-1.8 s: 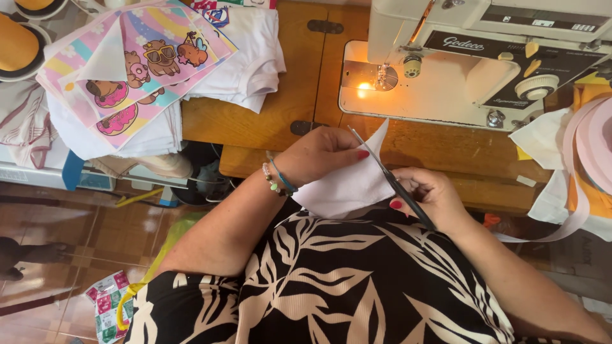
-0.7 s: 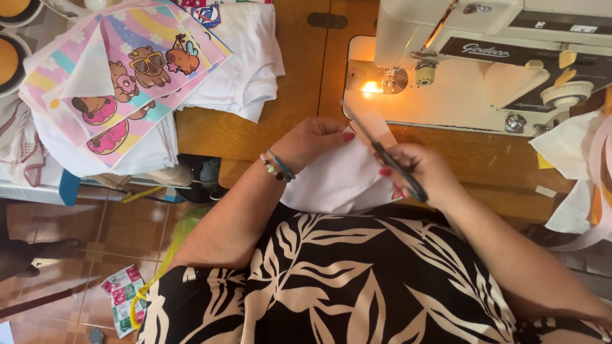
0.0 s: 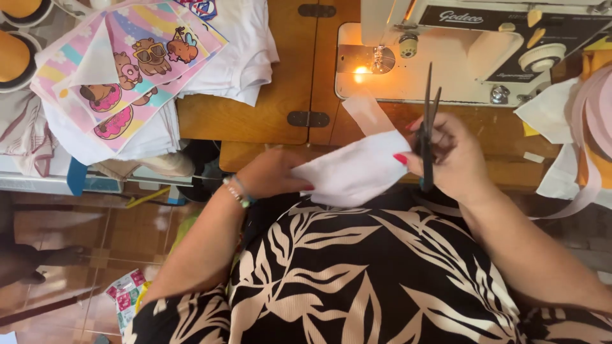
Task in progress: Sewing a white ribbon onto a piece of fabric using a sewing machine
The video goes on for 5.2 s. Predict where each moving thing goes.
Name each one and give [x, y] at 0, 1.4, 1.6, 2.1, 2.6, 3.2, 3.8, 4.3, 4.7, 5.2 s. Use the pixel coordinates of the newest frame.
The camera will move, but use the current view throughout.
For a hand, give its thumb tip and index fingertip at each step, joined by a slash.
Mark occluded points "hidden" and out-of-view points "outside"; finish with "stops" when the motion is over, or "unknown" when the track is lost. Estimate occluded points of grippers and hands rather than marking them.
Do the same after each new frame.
black-handled scissors: [427, 134] [408, 150] [402, 156] [395, 162] [393, 187] [386, 189] [389, 187] [384, 185] [380, 181] [377, 179]
white fabric piece with pink capybara panel: [352, 172] [358, 167] [355, 169] [349, 172] [327, 171] [329, 173] stops
left hand: [311, 186]/[307, 173] [345, 179]/[337, 156] [344, 169]/[346, 167] [366, 177]/[357, 165] [343, 170]/[337, 162] [344, 169]/[339, 160] [331, 162]/[323, 159] [334, 161]/[327, 161] stops
right hand: [397, 160]/[413, 128] [386, 169]/[405, 142] [380, 178]/[398, 150] [380, 186]/[393, 148] [391, 214]/[392, 180] [381, 212]/[383, 185] [391, 215]/[392, 189] [382, 211]/[382, 184] [382, 209]/[384, 182] [375, 204]/[378, 178]

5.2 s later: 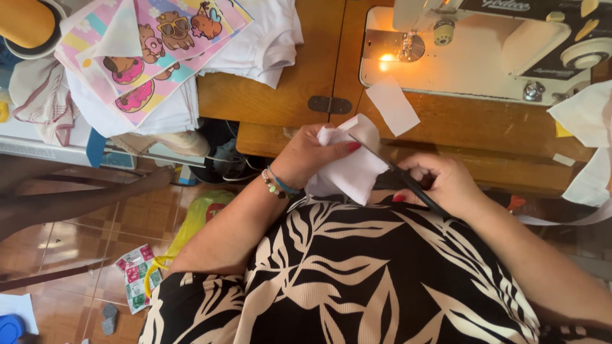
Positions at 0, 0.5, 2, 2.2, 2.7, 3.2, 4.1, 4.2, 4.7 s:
black-handled scissors: [399, 172] [399, 173] [417, 138] [416, 125] [408, 117] [399, 115] [458, 85] stops
white fabric piece with pink capybara panel: [347, 164] [349, 168] [373, 138] [372, 130] [366, 127] [357, 129] [361, 138] [362, 142] [363, 156]
small pink fabric scrap: hidden hidden [409, 108] [406, 101] [396, 97] [396, 91] [396, 81] stops
left hand: [361, 148]/[348, 149] [366, 152]/[354, 148] [387, 113]/[385, 115] [384, 102]/[382, 106] [380, 99]/[378, 102] [369, 100]/[367, 101] [372, 124]/[370, 115] [377, 131]/[374, 117] [370, 151]/[367, 136]
right hand: [394, 197]/[399, 172] [394, 196]/[399, 174] [413, 164]/[418, 144] [408, 152]/[414, 132] [400, 145]/[407, 125] [394, 140]/[401, 125] [418, 112]/[419, 94] [380, 119]/[382, 93] [377, 113]/[378, 110]

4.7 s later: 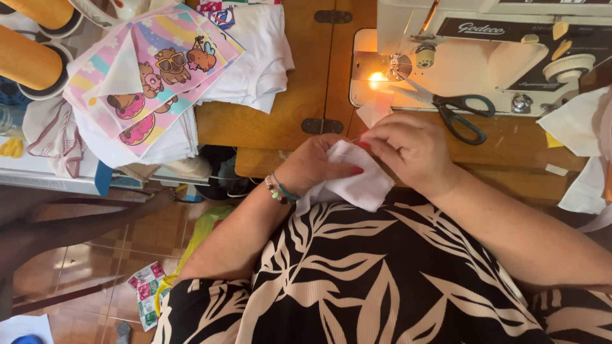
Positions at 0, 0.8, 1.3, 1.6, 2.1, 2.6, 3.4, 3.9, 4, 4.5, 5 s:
black-handled scissors: [444, 104] [444, 104] [444, 104] [444, 104] [444, 104] [444, 104] [453, 114] [470, 125] [478, 125] [390, 116] [410, 147]
white fabric piece with pink capybara panel: [352, 178] [360, 179] [353, 169] [355, 170] [345, 152] [355, 154] [350, 146] [348, 139] [348, 140] [343, 145] [348, 151]
pale fabric scrap with yellow dot: [371, 117] [371, 117] [371, 117] [371, 117] [407, 114] [438, 117] stops
left hand: [359, 172]/[356, 156] [365, 171]/[362, 155] [351, 144]/[354, 129] [347, 142]/[348, 132] [340, 111]/[339, 108] [352, 115]/[361, 109] [353, 88]/[345, 99] [353, 83]/[328, 101] [354, 85]/[334, 104] [359, 96]/[344, 110] [338, 116]/[339, 111]
right hand: [361, 139]/[361, 136] [367, 139]/[366, 140] [586, 148]/[541, 147] [369, 160]/[366, 140] [406, 144]/[400, 126] [379, 134]/[380, 119] [495, 132]/[472, 113] [510, 143]/[498, 114] [515, 139]/[504, 111] [413, 136]/[408, 105] [435, 163]/[426, 141]

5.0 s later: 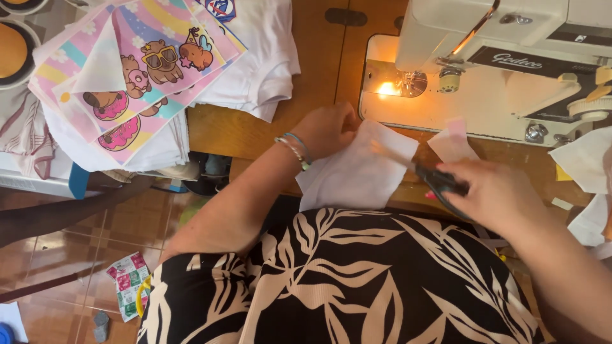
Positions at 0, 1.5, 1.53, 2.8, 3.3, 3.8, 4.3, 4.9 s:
black-handled scissors: [424, 172] [432, 188] [432, 187] [426, 156] [424, 154] [429, 161] [493, 134] [507, 118]
white fabric piece with pink capybara panel: [357, 169] [362, 176] [363, 176] [370, 170] [372, 174] [370, 174] [375, 170] [375, 170]
pale fabric scrap with yellow dot: [452, 148] [452, 148] [452, 148] [452, 148] [452, 148] [452, 148] [452, 148] [418, 160]
small pink fabric scrap: [456, 128] [456, 128] [456, 128] [456, 128] [456, 128] [456, 128] [456, 128] [416, 141]
left hand: [348, 131]/[350, 125] [368, 120]/[357, 122] [369, 117]/[356, 120] [401, 119]/[372, 114] [405, 119]/[375, 112] [403, 119]/[370, 116] [386, 112]/[371, 122] [390, 153]/[396, 159]
right hand: [448, 190]/[439, 165] [453, 208]/[446, 181] [453, 208]/[446, 181] [437, 178]/[437, 151] [437, 176]/[436, 149] [440, 181]/[438, 159] [494, 160]/[499, 135] [425, 166]/[424, 159]

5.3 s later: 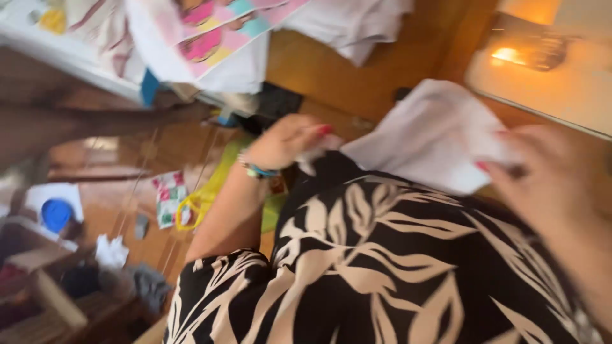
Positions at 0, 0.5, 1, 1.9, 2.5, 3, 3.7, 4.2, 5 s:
white fabric piece with pink capybara panel: [435, 139] [437, 145] [427, 145] [565, 225] [482, 169] [485, 166] [485, 166] [481, 164] [483, 157]
left hand: [324, 129]/[329, 143] [246, 123]/[239, 123] [270, 176]/[268, 171] [449, 183]/[444, 172] [465, 131]/[472, 108] [453, 86]/[450, 97] [480, 111]/[478, 96] [467, 78]/[461, 79] [517, 107]/[510, 108]
right hand: [482, 163]/[490, 143] [496, 168]/[515, 149] [489, 169]/[505, 159] outside [567, 141]/[573, 136] [576, 141]/[580, 135] [571, 145]/[575, 140] [575, 146]/[581, 139] outside

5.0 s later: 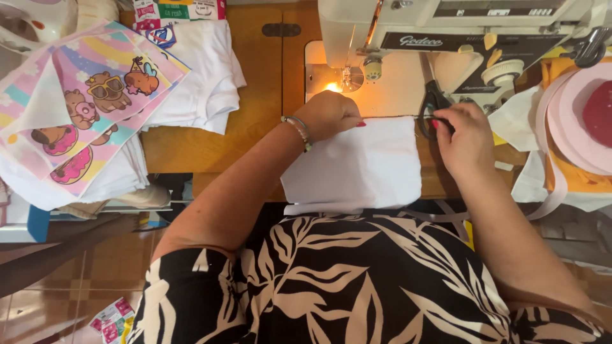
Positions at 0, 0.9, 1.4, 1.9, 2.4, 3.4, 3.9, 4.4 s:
black-handled scissors: [432, 94] [406, 131] [448, 123] [461, 121] stops
white fabric piece with pink capybara panel: [356, 164] [350, 164] [350, 160] [331, 171] [327, 163] [339, 166] [338, 164] [343, 150]
left hand: [359, 121]/[357, 123] [372, 98]/[348, 107] [283, 182]/[262, 190] [288, 217]/[278, 152] [300, 140]/[290, 128] [296, 150]/[279, 132] [325, 153]/[315, 114] unknown
right hand: [440, 122]/[439, 113] [426, 154]/[422, 121] [459, 140]/[462, 118] [370, 166]/[374, 160] [395, 159]/[396, 139] [394, 137]/[390, 126] [360, 126]/[365, 125] [390, 106]/[394, 99]

